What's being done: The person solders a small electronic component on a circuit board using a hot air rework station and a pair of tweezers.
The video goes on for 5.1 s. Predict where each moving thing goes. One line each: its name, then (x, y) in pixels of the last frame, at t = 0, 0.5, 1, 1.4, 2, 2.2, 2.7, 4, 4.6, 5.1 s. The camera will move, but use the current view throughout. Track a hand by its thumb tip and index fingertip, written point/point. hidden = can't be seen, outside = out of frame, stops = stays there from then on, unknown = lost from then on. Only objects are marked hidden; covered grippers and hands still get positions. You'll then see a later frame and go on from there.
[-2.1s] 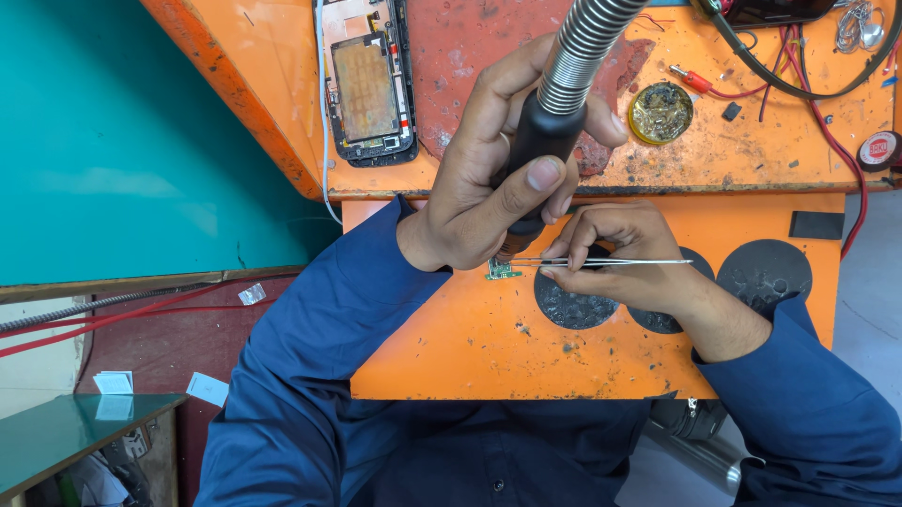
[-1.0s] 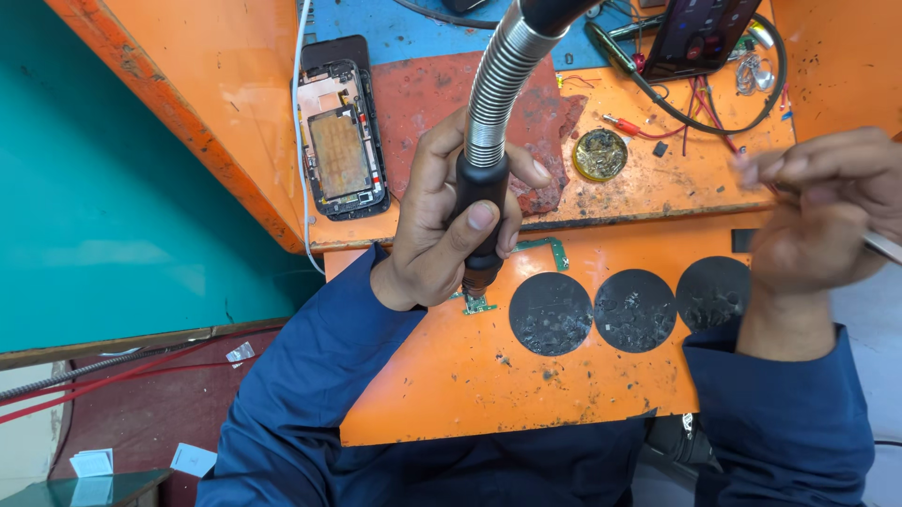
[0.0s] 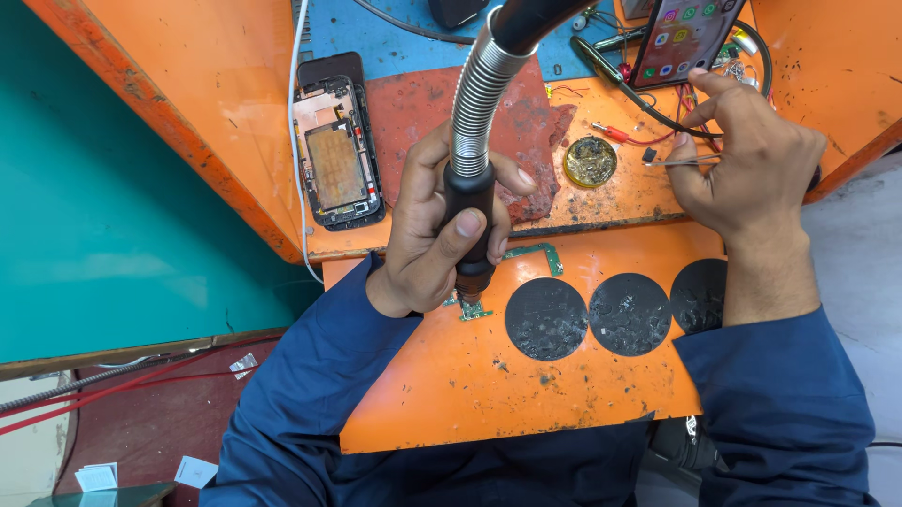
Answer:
metal tweezers: (700, 161) (682, 143) (708, 114) (711, 191) (679, 324) (730, 289) (709, 241) (572, 255) (560, 284) (574, 262)
right hand: (684, 135)/(699, 118) (666, 110)/(690, 105) (692, 84)/(714, 77) (706, 132)/(719, 146) (642, 287)/(607, 257) (754, 296)/(664, 231) (632, 199)/(639, 187) (529, 284)/(538, 266) (519, 304)/(535, 294) (528, 280)/(532, 265)

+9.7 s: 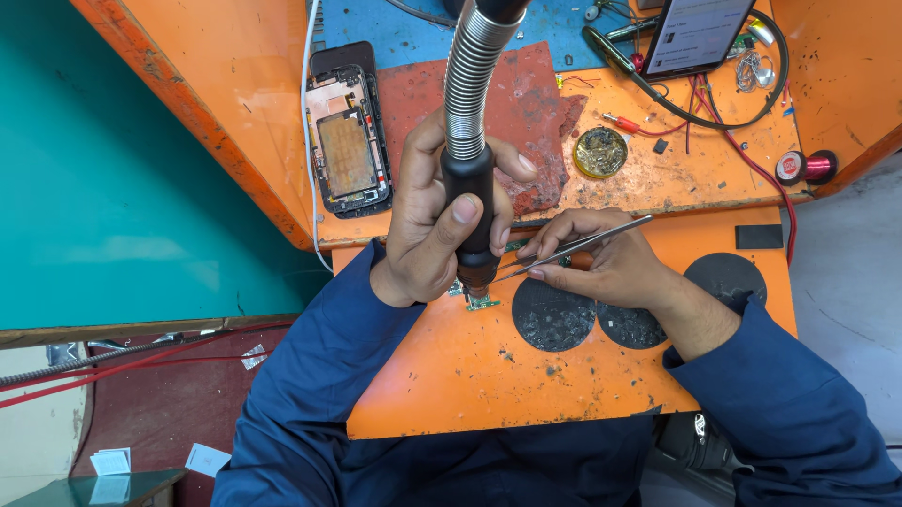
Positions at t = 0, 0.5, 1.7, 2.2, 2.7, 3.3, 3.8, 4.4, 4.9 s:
metal tweezers: (575, 246) (575, 247) (561, 277) stops
right hand: (539, 276)/(545, 260) (540, 276)/(546, 260) (526, 298)/(538, 292) stops

